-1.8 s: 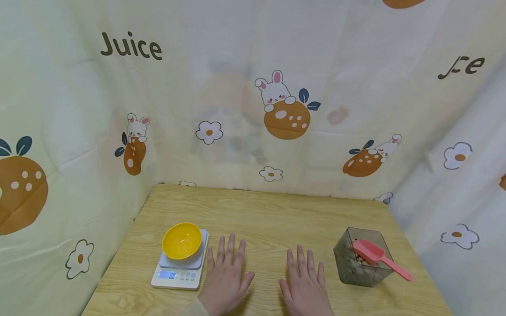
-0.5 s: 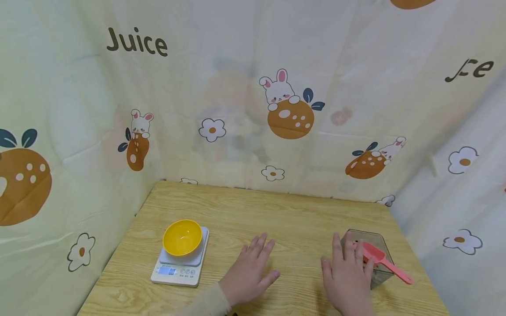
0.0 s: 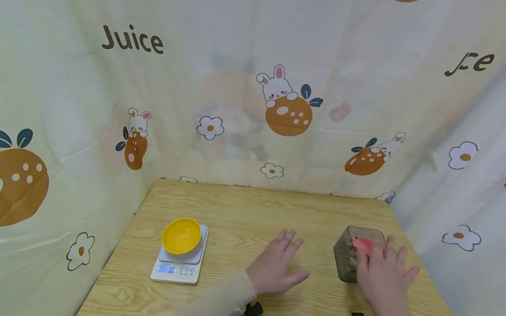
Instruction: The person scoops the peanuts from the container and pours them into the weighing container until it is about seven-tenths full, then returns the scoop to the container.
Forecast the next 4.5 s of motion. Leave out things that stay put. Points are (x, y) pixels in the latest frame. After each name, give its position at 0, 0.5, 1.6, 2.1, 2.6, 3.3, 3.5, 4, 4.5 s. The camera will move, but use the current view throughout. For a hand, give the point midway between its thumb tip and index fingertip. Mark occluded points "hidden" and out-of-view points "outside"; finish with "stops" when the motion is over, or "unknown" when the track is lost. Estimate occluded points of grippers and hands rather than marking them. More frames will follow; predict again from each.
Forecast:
pink plastic scoop: (368, 248) (368, 248) (378, 249) (374, 247) (356, 246) (338, 251) (337, 252) (335, 254) (325, 255)
translucent gray peanut container: (357, 255) (357, 255) (367, 255) (363, 254) (346, 255) (330, 264) (325, 266) (319, 267) (315, 266)
left hand: (313, 251) (337, 245) (367, 249) (360, 243) (346, 244) (329, 251) (325, 253) (318, 254) (315, 254)
right hand: (372, 236) (403, 249) (400, 259) (395, 256) (380, 251) (363, 247) (361, 247) (353, 249) (348, 248)

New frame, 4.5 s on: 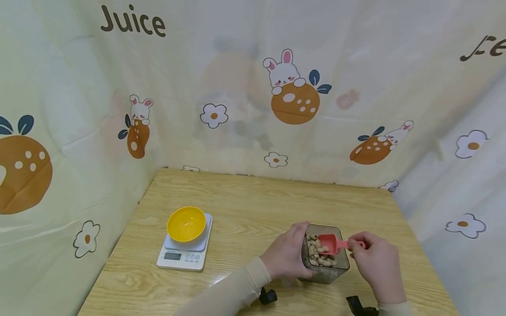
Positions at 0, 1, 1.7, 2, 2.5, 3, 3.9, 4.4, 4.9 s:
pink plastic scoop: (335, 244) (333, 246) (334, 244) (332, 246) (334, 245) (327, 244) (324, 245) stops

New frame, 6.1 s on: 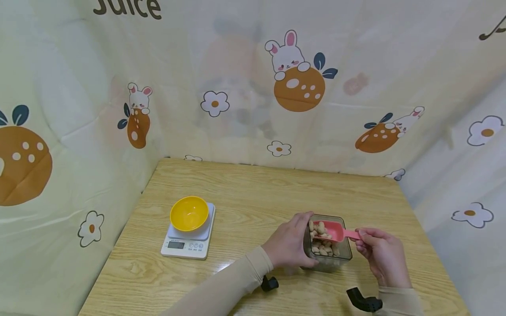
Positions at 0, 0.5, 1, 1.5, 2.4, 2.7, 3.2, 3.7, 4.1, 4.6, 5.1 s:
pink plastic scoop: (338, 232) (343, 230) (340, 227) (323, 220) (277, 205) (257, 203) (226, 205) (215, 204) (211, 202) (213, 202) (216, 203)
small bunch of peanuts: (319, 229) (323, 226) (320, 222) (305, 217) (259, 206) (242, 206) (211, 208) (202, 209) (192, 217) stops
left hand: (323, 233) (323, 233) (314, 232) (288, 219) (228, 202) (210, 205) (196, 213) (195, 214) (195, 214) (196, 213) (201, 208)
right hand: (363, 227) (369, 225) (365, 221) (348, 212) (302, 197) (282, 196) (251, 195) (236, 193) (227, 195) (228, 196) (242, 193)

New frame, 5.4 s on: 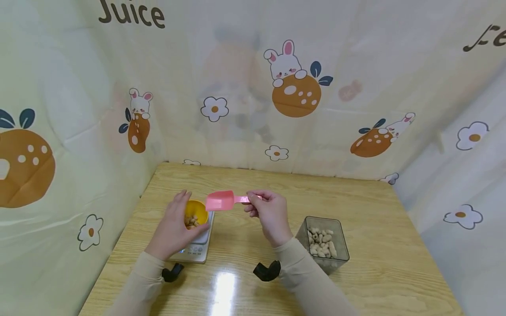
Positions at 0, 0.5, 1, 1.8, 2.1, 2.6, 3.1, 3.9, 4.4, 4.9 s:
pink plastic scoop: (229, 200) (282, 204) (329, 218) (347, 233) (343, 235) (339, 236) (331, 236) stops
left hand: (210, 207) (233, 203) (269, 212) (312, 231) (320, 233) stops
right hand: (256, 193) (308, 199) (357, 216) (372, 229) (364, 231) (353, 232) (348, 231) stops

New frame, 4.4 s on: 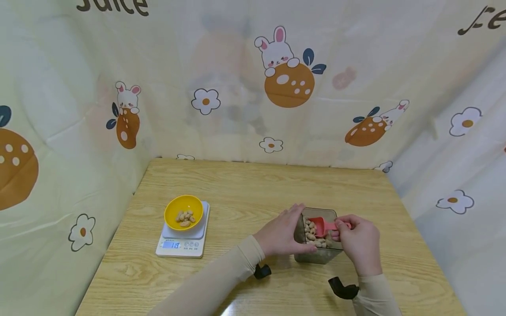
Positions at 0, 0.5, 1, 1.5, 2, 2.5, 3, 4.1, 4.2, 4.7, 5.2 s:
right hand: (341, 219) (345, 219) (340, 219) (343, 219) (342, 218) (340, 217) (345, 218) (352, 218) (353, 218) (355, 220) (354, 216)

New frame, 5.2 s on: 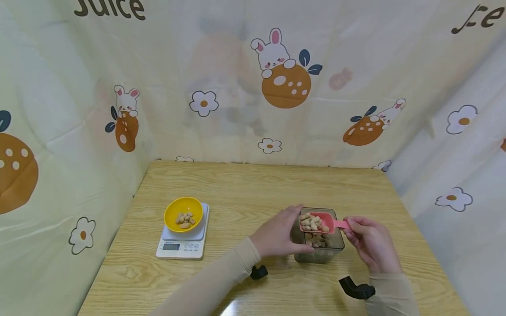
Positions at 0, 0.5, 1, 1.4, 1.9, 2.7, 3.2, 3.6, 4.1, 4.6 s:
pink plastic scoop: (327, 223) (314, 217) (295, 213) (279, 208) (254, 204) (213, 202) (206, 200) (204, 200) (208, 202) (233, 196)
bunch of peanuts: (312, 222) (299, 217) (280, 215) (265, 211) (241, 207) (203, 205) (193, 208) (186, 215) stops
left hand: (315, 223) (291, 216) (260, 210) (231, 206) (201, 208) (193, 212) (193, 211) (193, 212) (198, 208) (212, 202)
right hand: (352, 215) (338, 208) (318, 205) (302, 200) (278, 194) (236, 192) (225, 191) (221, 194) (228, 193) (257, 187)

